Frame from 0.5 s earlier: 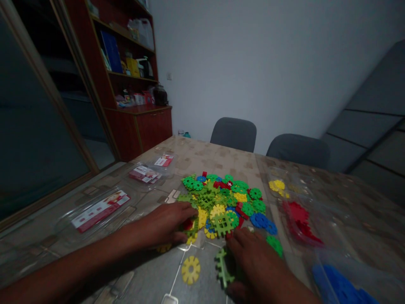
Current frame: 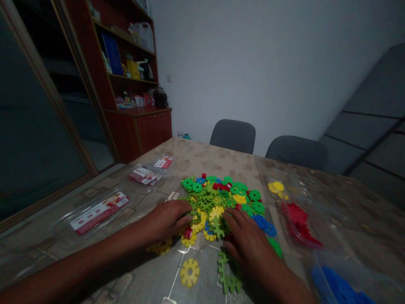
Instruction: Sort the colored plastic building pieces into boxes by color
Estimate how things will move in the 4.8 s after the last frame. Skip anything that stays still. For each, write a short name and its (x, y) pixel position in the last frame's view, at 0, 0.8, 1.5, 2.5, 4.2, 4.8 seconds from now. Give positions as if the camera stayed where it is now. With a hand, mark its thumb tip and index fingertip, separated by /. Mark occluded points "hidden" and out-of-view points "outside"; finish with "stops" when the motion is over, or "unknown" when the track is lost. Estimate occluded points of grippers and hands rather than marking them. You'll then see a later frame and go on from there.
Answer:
olive green grid pieces: (229, 273) (227, 272) (231, 269) (235, 266) hidden (333, 227)
left hand: (192, 217)/(185, 225) (180, 237)/(195, 217) (219, 289)/(233, 251) (201, 234)/(212, 224) (175, 198)/(180, 193) (192, 219)/(197, 213)
right hand: (231, 242)/(220, 218) outside/(223, 259) (254, 245)/(245, 234) (246, 295)/(226, 249) unknown

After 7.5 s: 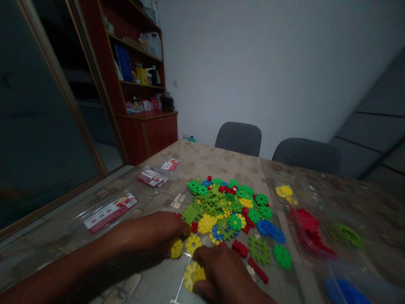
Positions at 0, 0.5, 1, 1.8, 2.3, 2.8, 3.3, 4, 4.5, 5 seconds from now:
bunch of yellow gear pieces: (177, 248) (190, 250) (203, 252) (204, 251) (203, 255) (204, 265) (209, 252) (203, 294) (201, 276) (225, 300)
right hand: (199, 295)/(194, 268) outside/(191, 275) (204, 270)/(198, 247) (215, 267)/(207, 244) (208, 273)/(205, 250) (209, 284)/(206, 258) (214, 268)/(204, 255) outside/(197, 271) (210, 297)/(202, 270) outside/(214, 289)

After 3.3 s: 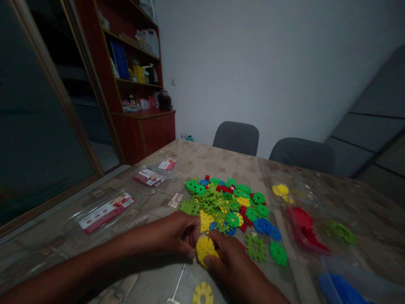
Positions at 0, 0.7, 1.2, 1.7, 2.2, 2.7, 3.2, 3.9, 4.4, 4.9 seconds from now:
bunch of yellow gear pieces: (206, 251) (200, 292) (199, 275) (223, 298) (233, 301) outside (223, 292) (298, 183) (283, 191) (283, 191)
left hand: (191, 257)/(193, 244) (186, 228)/(185, 228) (186, 235)/(190, 233) outside outside/(216, 296) outside outside/(206, 292) (208, 245)/(211, 242) (189, 183)/(190, 178) (196, 192)/(196, 181)
right hand: (211, 267)/(201, 253) outside/(195, 270) (207, 296)/(199, 269) outside/(211, 288) outside/(226, 292) unknown

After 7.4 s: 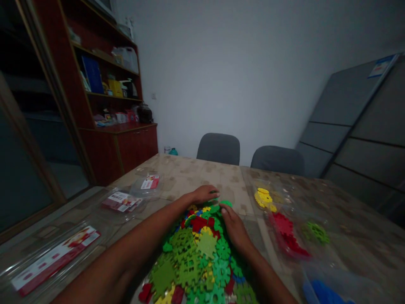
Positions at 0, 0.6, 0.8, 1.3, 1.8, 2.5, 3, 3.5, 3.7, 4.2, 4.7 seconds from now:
bunch of green gear pieces: hidden hidden hidden hidden hidden hidden hidden (242, 270) (235, 274) (218, 274) (201, 266)
left hand: (222, 196)/(223, 192) (201, 196)/(203, 199) (178, 211)/(185, 207) (167, 243)/(179, 236) (161, 268)/(166, 265) outside outside outside outside (189, 296)/(186, 285) (188, 268)/(187, 253)
right hand: (223, 207)/(216, 206) (246, 245)/(240, 232) (245, 261)/(244, 244) (238, 255)/(230, 243) (234, 260)/(225, 247) (238, 297)/(232, 286) (251, 270)/(240, 260) (250, 274)/(244, 266) (239, 280)/(235, 272) (216, 284)/(221, 272) (208, 278)/(217, 271)

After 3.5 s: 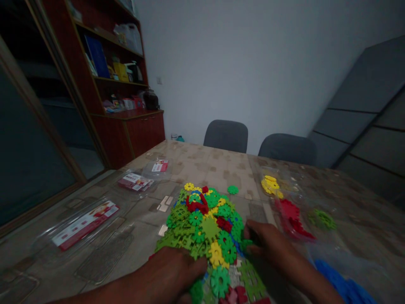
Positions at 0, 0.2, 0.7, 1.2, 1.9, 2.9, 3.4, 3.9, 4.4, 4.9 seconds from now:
bunch of green gear pieces: (246, 246) (240, 248) (225, 246) (209, 238) (234, 237) (300, 192) stops
olive green solid square piece: (210, 227) (210, 227) (210, 227) (210, 227) (210, 227) (210, 227) (210, 227) (204, 226) (202, 225) (201, 225)
left hand: (195, 302)/(205, 284) (196, 297)/(200, 288) (198, 262)/(195, 253) (197, 239)/(196, 228) (201, 256)/(208, 239) (193, 237)/(200, 233) (196, 247)/(212, 233) (197, 234)/(208, 225) (193, 223)/(206, 215) (192, 226)/(203, 212)
right hand: (253, 249)/(248, 243) (244, 253)/(240, 246) (223, 254)/(228, 245) (216, 249)/(223, 243) (239, 243)/(229, 231) (281, 213)/(273, 208) (234, 254)/(221, 237) (235, 250)/(225, 235) (235, 228)/(232, 232) (225, 271)/(211, 242)

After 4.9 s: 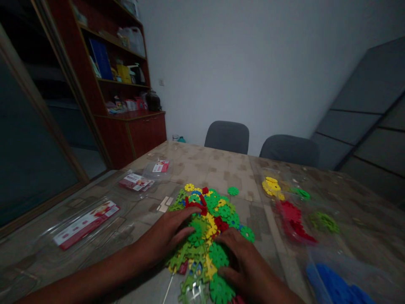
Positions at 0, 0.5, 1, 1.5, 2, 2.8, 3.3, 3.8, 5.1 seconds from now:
bunch of green gear pieces: (219, 256) (233, 269) (222, 288) (226, 263) (211, 258) (291, 182) (295, 191) stops
olive green solid square piece: (200, 226) (199, 225) (196, 227) (196, 227) (196, 227) (196, 227) (196, 227) (196, 227) (202, 236)
left hand: (191, 228)/(203, 213) (192, 231)/(201, 218) (191, 246)/(193, 240) (199, 263)/(197, 253) (201, 267)/(203, 258) outside/(217, 277) (203, 297)/(219, 271) (152, 285)/(187, 235) (182, 232)/(198, 219)
right hand: (224, 274)/(211, 244) (234, 278)/(226, 270) outside/(216, 272) (223, 250)/(226, 250) (209, 260)/(202, 251) (293, 178)/(288, 177) (294, 177)/(293, 182) (225, 282)/(210, 266) (210, 230)/(201, 232)

